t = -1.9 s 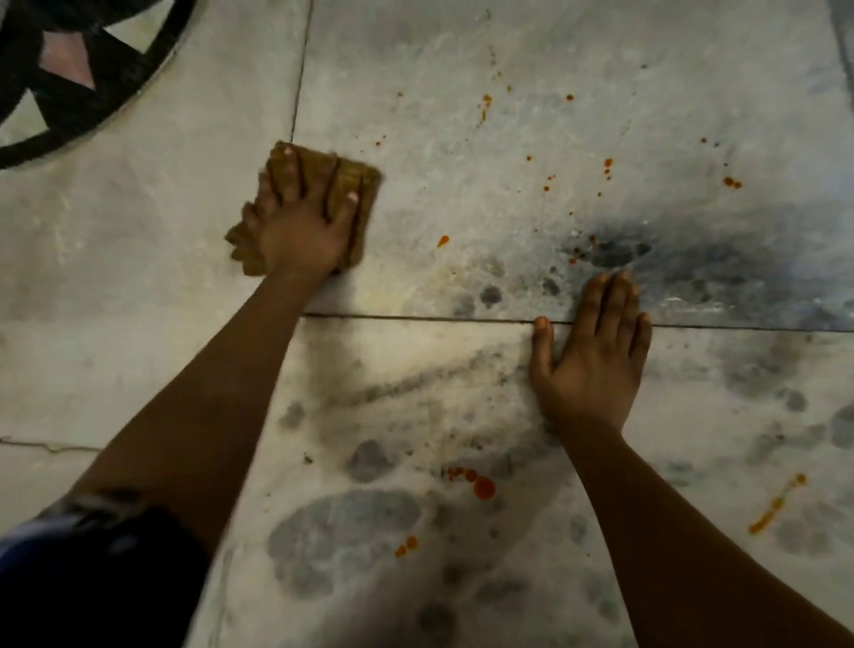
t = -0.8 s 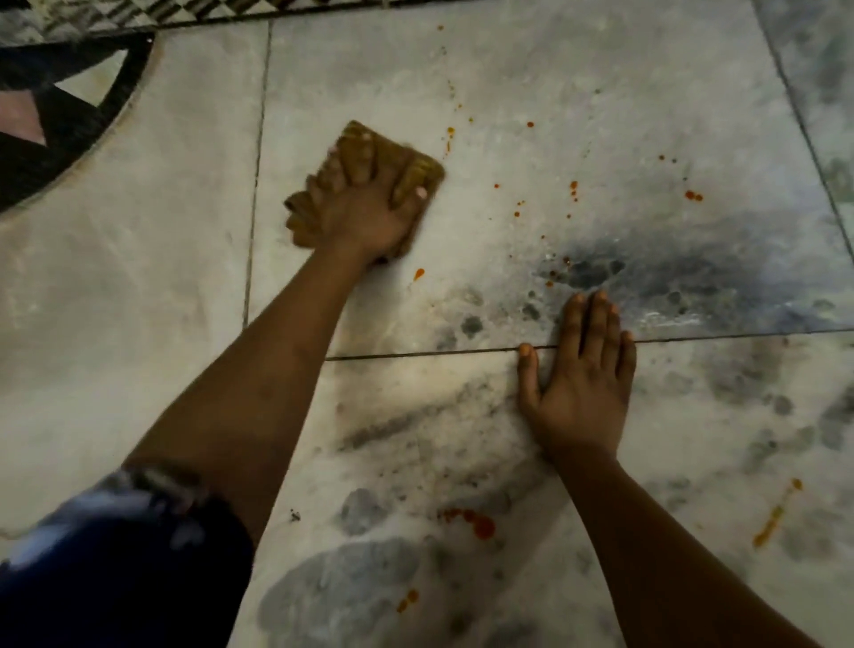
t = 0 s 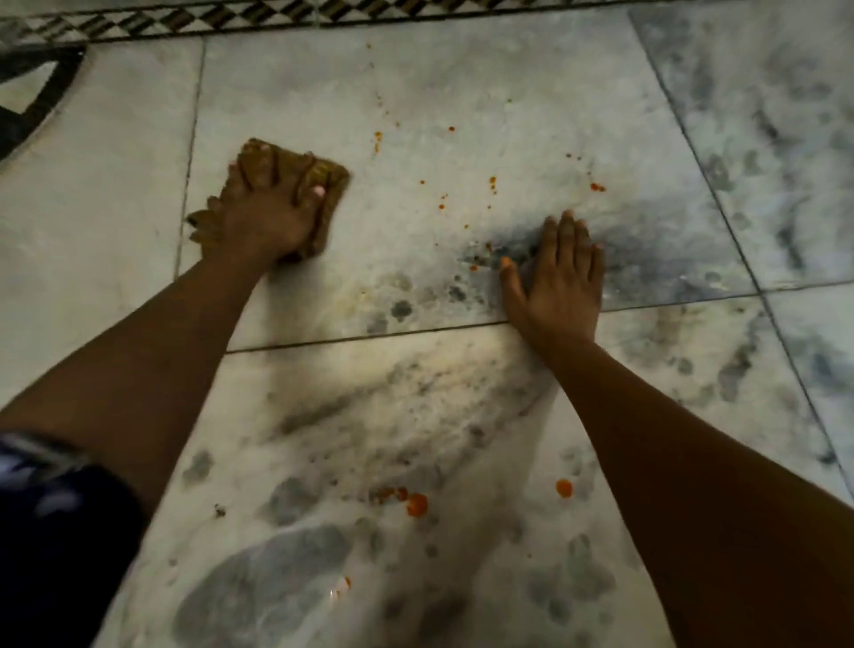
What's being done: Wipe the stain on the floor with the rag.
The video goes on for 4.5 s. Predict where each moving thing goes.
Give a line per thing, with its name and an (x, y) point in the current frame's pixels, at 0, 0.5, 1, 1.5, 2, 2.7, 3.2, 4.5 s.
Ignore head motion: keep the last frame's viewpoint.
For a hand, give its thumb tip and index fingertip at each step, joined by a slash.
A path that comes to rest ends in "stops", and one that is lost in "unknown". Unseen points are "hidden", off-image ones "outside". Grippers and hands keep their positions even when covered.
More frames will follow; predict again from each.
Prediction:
mustard-brown rag: (272, 198) (262, 140) (266, 134) (316, 108) (333, 75) (382, 93) (434, 130) (456, 155)
left hand: (322, 185)/(302, 149) (305, 125)/(283, 94) (313, 124)/(288, 93) (362, 102)/(343, 69) (375, 66)/(352, 36) (423, 109)/(413, 64) (476, 152)/(484, 113) (498, 181)/(506, 144)

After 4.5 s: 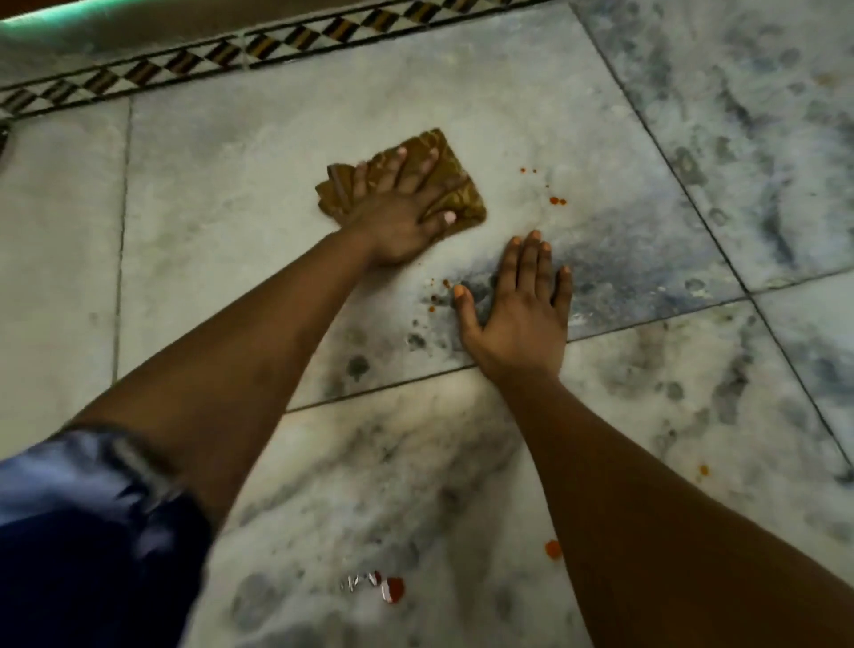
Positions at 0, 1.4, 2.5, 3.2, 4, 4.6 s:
mustard-brown rag: (403, 190) (371, 329) (484, 147) (510, 219) (416, 157) (450, 172)
left hand: (452, 212)/(456, 169) (426, 355)/(426, 294) (543, 144)/(532, 108) (558, 249)/(570, 200) (470, 163)/(454, 124) (510, 176)/(487, 139)
right hand: (458, 285)/(521, 235) (502, 311)/(544, 254) (573, 307)/(624, 256) stops

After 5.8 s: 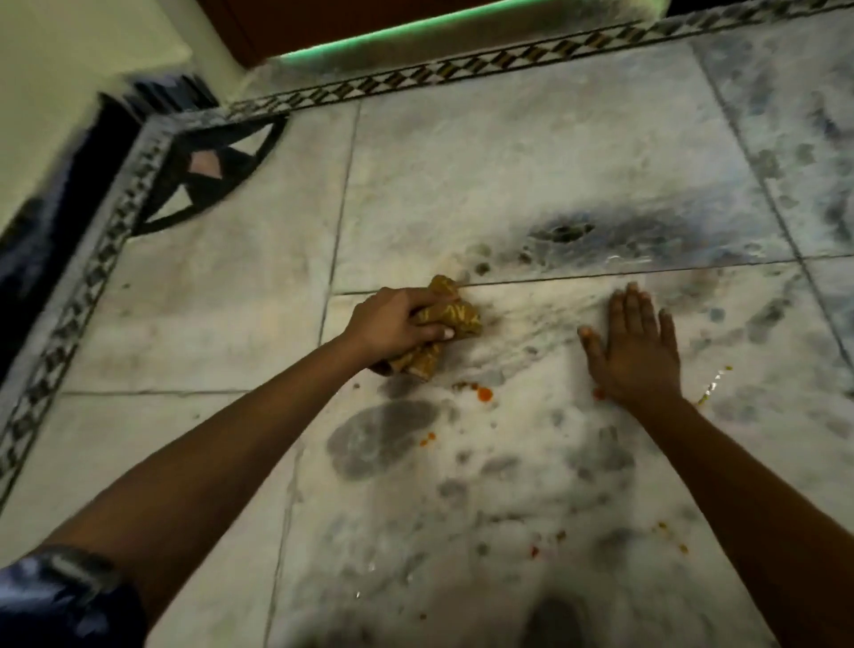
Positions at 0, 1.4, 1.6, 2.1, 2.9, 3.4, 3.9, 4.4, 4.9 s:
mustard-brown rag: (432, 327) (327, 423) (406, 379) (395, 362) (459, 421) (461, 379) (489, 344) (521, 322) (516, 360)
left hand: (453, 327)/(454, 291) (369, 422)/(350, 381) (443, 375)/(429, 339) (439, 359)/(424, 323) (505, 457)/(508, 407) (506, 405)/(502, 357) (541, 357)/(544, 322) (570, 339)/(568, 300) (563, 383)/(557, 333)
right hand: (585, 328)/(619, 293) (501, 485)/(529, 401) (509, 474)/(543, 405) (523, 481)/(551, 410) (522, 469)/(555, 420) (521, 472)/(554, 417) (596, 487)/(629, 431) (700, 496)/(759, 446) (759, 544)/(778, 476)

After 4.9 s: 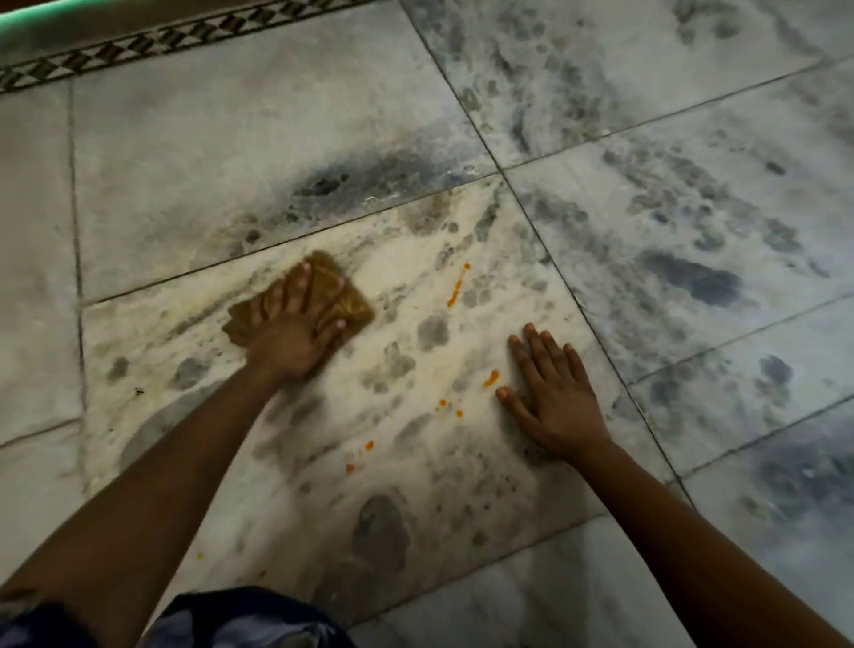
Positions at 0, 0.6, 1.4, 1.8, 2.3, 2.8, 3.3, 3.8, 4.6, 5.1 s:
mustard-brown rag: (300, 309) (349, 276) (456, 294) (453, 209) (445, 220) (439, 374) (471, 403) (481, 410) (438, 307) (387, 426)
left hand: (347, 316)/(335, 275) (393, 280)/(384, 246) (493, 325)/(500, 288) (494, 225)/(488, 193) (482, 233)/(479, 201) (472, 409)/(485, 362) (512, 455)/(527, 399) (526, 458)/(535, 408) (479, 327)/(469, 284) (422, 454)/(428, 398)
right hand: (501, 384)/(512, 334) (513, 394)/(524, 342) (512, 396)/(523, 342) (513, 396)/(526, 343) (512, 396)/(529, 344) (515, 406)/(542, 354) (553, 442)/(572, 390) (551, 444)/(572, 391) (552, 446)/(571, 389) (530, 424)/(543, 372)

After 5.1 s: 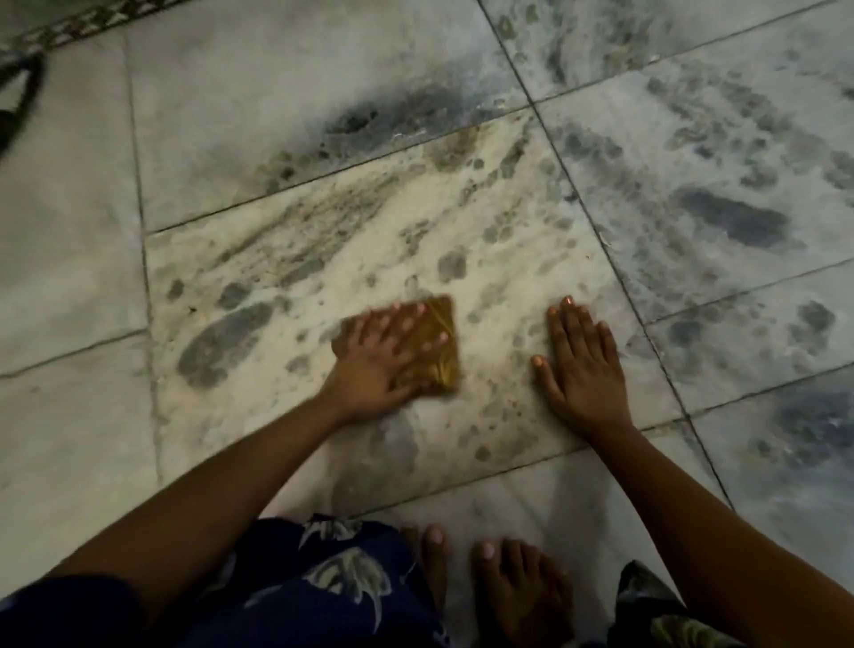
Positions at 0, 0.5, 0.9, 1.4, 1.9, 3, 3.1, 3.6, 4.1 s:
mustard-brown rag: (400, 347) (389, 398) (349, 345) (284, 310) (242, 415) (194, 476) (167, 427) (249, 406) (216, 276)
left hand: (430, 374)/(440, 326) (408, 431)/(428, 383) (387, 367)/(385, 325) (324, 323)/(315, 282) (283, 418)/(267, 377) (239, 490)/(226, 437) (212, 429)/(194, 393) (285, 422)/(273, 373) (262, 278)/(231, 244)
right hand: (536, 353)/(555, 307) (475, 347)/(480, 299) (476, 348)/(480, 301) (473, 347)/(481, 301) (412, 368)/(412, 321) stops

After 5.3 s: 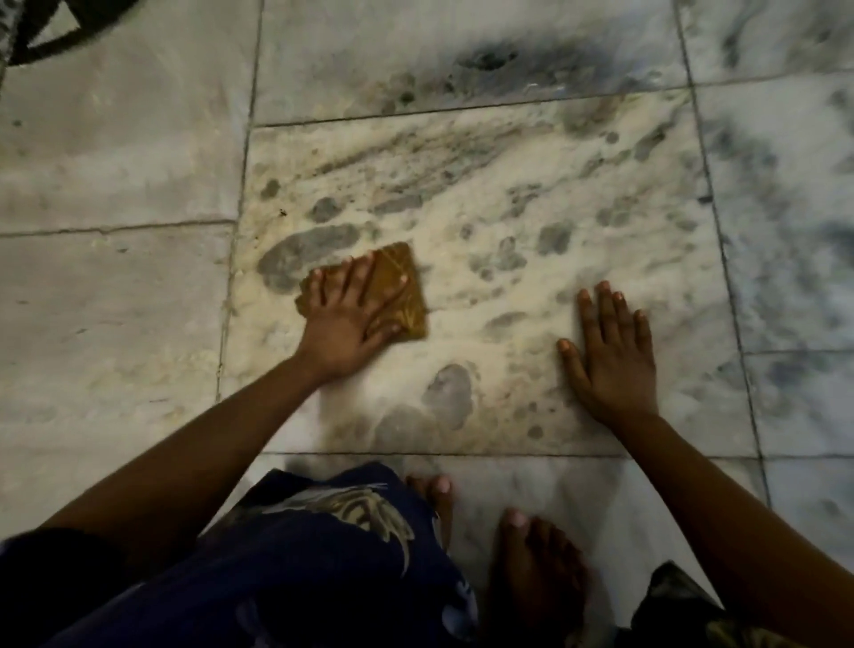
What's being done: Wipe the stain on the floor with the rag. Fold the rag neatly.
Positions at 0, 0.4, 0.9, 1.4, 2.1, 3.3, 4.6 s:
mustard-brown rag: (367, 294) (433, 256) (435, 321) (429, 221) outside hidden hidden
left hand: (402, 319)/(400, 272) (479, 301)/(481, 242) (469, 353)/(476, 306) (437, 208)/(450, 161) outside unknown
right hand: (563, 339)/(586, 294) (565, 339)/(585, 295) (568, 334)/(586, 292) (570, 211)/(589, 160) outside unknown

